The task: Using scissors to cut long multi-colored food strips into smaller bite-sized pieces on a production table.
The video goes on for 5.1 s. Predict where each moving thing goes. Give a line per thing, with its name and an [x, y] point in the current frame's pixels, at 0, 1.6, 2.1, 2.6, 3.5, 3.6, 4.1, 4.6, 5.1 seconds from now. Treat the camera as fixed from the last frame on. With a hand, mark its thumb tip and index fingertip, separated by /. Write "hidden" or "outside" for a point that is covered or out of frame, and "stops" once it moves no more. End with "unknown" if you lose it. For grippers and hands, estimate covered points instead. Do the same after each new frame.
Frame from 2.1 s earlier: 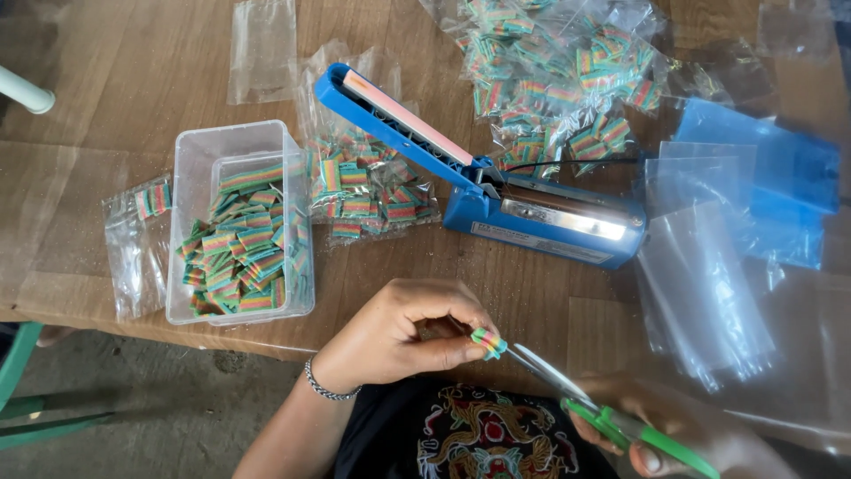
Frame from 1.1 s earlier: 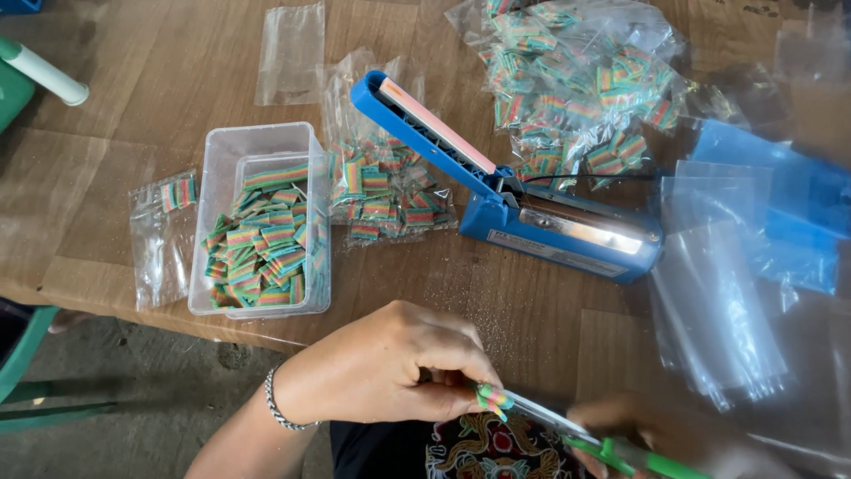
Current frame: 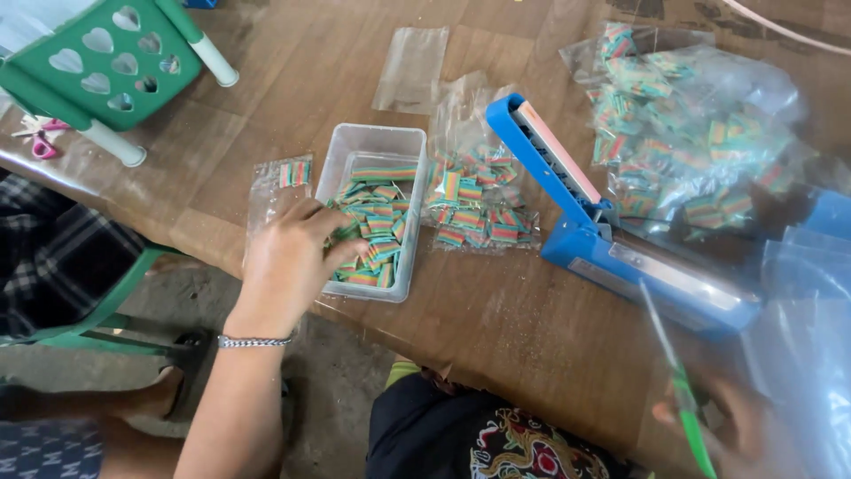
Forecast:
green-handled scissors: [679, 379] [653, 353] stops
long rainbow candy strip: [383, 174] hidden [392, 159] [366, 122] [532, 265] [566, 306] [592, 337] [580, 332] [599, 327]
left hand: [360, 236]/[343, 225] [365, 153]/[374, 158] [362, 151]/[374, 158] [334, 142]/[351, 120] [517, 288]/[538, 265] [551, 320]/[582, 302] [563, 361]/[566, 336] [553, 339]/[555, 320] [571, 365]/[576, 329]
right hand: [658, 414]/[668, 401] [718, 317]/[706, 277] [709, 345]/[693, 306] unknown

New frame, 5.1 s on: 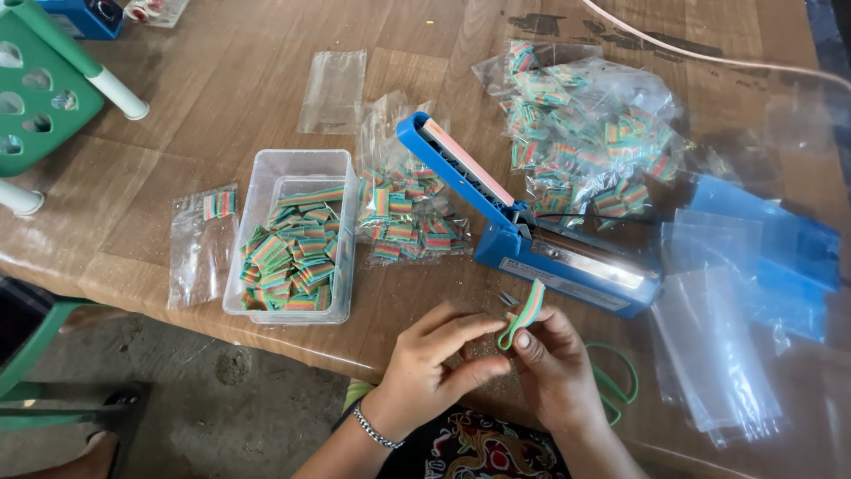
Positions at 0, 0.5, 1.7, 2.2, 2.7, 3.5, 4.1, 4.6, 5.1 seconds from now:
long rainbow candy strip: [521, 319] [524, 323] [516, 338] [520, 350] [518, 348] [530, 367] [523, 368] stops
left hand: [501, 359]/[502, 324] [498, 345]/[495, 327] [507, 354]/[507, 331] [506, 363]/[513, 337] [515, 383]/[513, 346] [506, 370]/[518, 353] [514, 379]/[513, 351] [510, 372]/[514, 342] [513, 381]/[517, 352]
right hand: [518, 339]/[519, 321] [537, 335]/[545, 316] [529, 356]/[528, 343] [528, 360]/[532, 337] [524, 358]/[531, 353] [517, 386]/[532, 357] [528, 387]/[540, 359] [527, 382]/[540, 363] [529, 379]/[537, 366]

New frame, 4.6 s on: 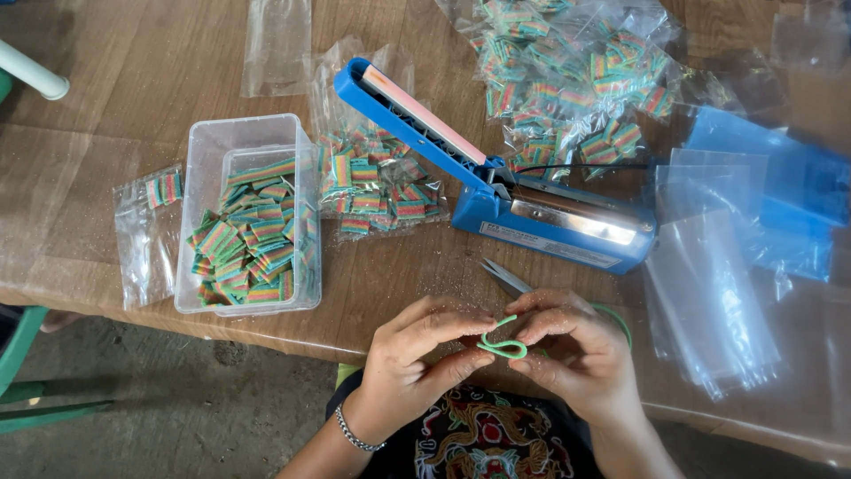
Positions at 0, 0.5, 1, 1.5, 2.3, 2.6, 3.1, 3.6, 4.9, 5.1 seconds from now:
long rainbow candy strip: [501, 343] [502, 349] [501, 356] [498, 355] [492, 360] [490, 361] [487, 353] [488, 349] [487, 353] [495, 349]
left hand: [488, 356]/[491, 324] [493, 366]/[495, 335] [489, 369]/[488, 352] [487, 370]/[492, 337] [482, 370]/[485, 349] [484, 370]/[487, 347] [477, 357]/[483, 338] [482, 361]/[489, 325] [486, 367]/[480, 342] [487, 367]/[493, 346]
right hand: [510, 361]/[523, 340] [512, 359]/[519, 344] [511, 370]/[514, 328] [507, 367]/[510, 347] [501, 375]/[497, 344] [498, 370]/[497, 350] [496, 368]/[498, 341] [503, 363]/[503, 342] stops

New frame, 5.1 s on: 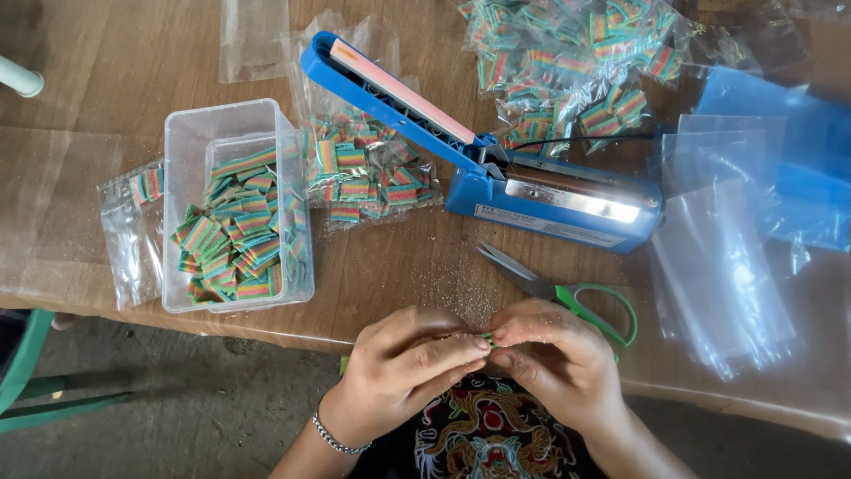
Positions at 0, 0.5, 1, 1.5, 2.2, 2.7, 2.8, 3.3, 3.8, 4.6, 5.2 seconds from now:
left hand: [478, 361]/[482, 341] [474, 367]/[470, 348] [476, 372]/[484, 347] [480, 380]/[475, 342] [477, 370]/[477, 344] [471, 360]/[472, 345] [471, 361]/[475, 342] [476, 362]/[481, 338] [477, 364]/[473, 343] [474, 353]/[481, 342] [469, 342]/[470, 335]
right hand: [494, 356]/[495, 339] [490, 362]/[502, 343] [490, 375]/[511, 346] [495, 370]/[498, 346] [494, 368]/[496, 349] [486, 368]/[492, 343] [487, 369]/[491, 338] [492, 372]/[504, 350] [501, 381]/[492, 341] [512, 338]/[504, 341] [506, 339]/[493, 332]

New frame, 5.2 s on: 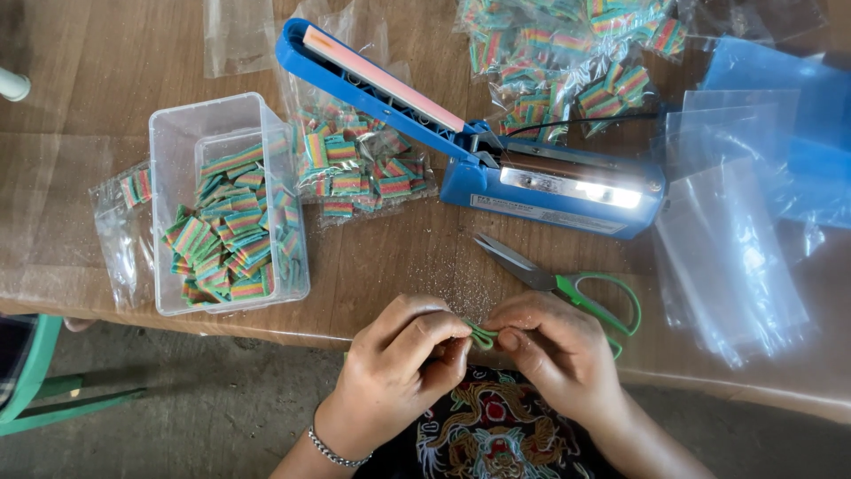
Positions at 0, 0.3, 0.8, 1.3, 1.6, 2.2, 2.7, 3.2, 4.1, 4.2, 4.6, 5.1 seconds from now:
green-handled scissors: [553, 282] [553, 282] [553, 282] [553, 282] [553, 282] [553, 282] [569, 279] [570, 346] [539, 379] [536, 377] [544, 381] [566, 314]
long rainbow candy strip: [480, 335] [477, 333] [480, 344] [478, 349] [477, 350] [450, 310] [440, 268] [435, 246] [468, 293] [467, 295] [466, 300] [503, 341]
left hand: [463, 337]/[463, 331] [460, 334]/[460, 330] [473, 369]/[468, 329] [472, 358]/[471, 341] [469, 355]/[472, 340] [440, 318]/[443, 298] [424, 278]/[431, 266] [420, 259]/[427, 244] [448, 302]/[454, 283] [450, 305]/[456, 285] [452, 306]/[453, 288] [496, 346]/[494, 338]
right hand: [501, 333]/[489, 327] [483, 357]/[488, 329] [494, 354]/[494, 334] [490, 361]/[487, 342] [487, 360]/[489, 342] [535, 351]/[546, 280] [589, 333]/[598, 298] [618, 388]/[568, 398] [585, 421]/[528, 426] [582, 420]/[529, 428] [571, 426]/[547, 431] [519, 354]/[515, 334]

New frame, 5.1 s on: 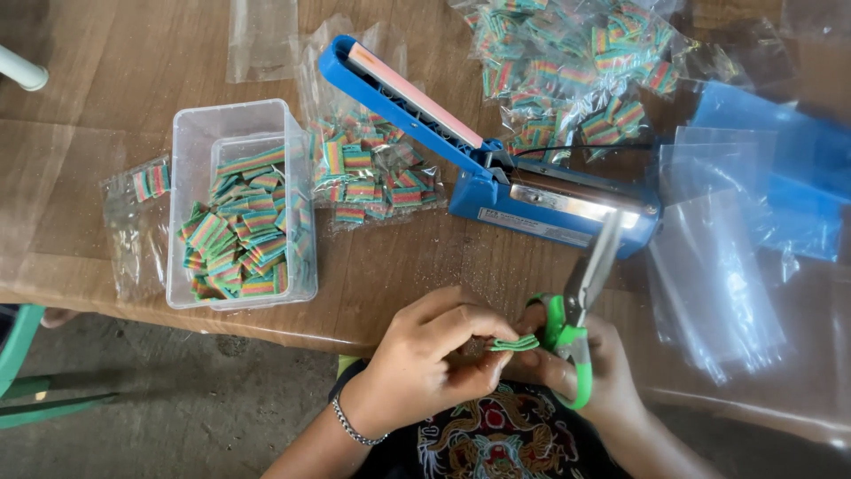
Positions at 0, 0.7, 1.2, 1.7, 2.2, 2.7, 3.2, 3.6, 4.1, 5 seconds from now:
green-handled scissors: [574, 319] [587, 347] [600, 418] [595, 418] [580, 415] [615, 349] [612, 330] [553, 305] [544, 311] [559, 304]
long rainbow candy strip: [513, 343] [479, 315] [495, 327] [486, 351] [480, 375] [406, 293] [200, 244] hidden hidden hidden
long rainbow candy strip: [250, 162] [250, 162] [250, 162] [250, 162] [250, 162] [250, 162] [250, 162] [250, 162] [264, 144] [501, 287]
left hand: [509, 346]/[509, 337] [479, 331]/[477, 308] [488, 338]/[504, 322] [478, 353]/[496, 342] [466, 372]/[486, 361] [394, 302]/[407, 285] [214, 255]/[202, 233] [241, 172]/[236, 156] [225, 156]/[240, 160] [458, 305]/[489, 295]
right hand: [526, 358]/[522, 339] [584, 402]/[550, 377] [599, 456]/[568, 411] [609, 454]/[578, 445] [565, 445]/[578, 449] [628, 392]/[596, 383] [588, 358]/[592, 340] [570, 340]/[580, 308] [566, 344]/[572, 307] [512, 283]/[510, 281]

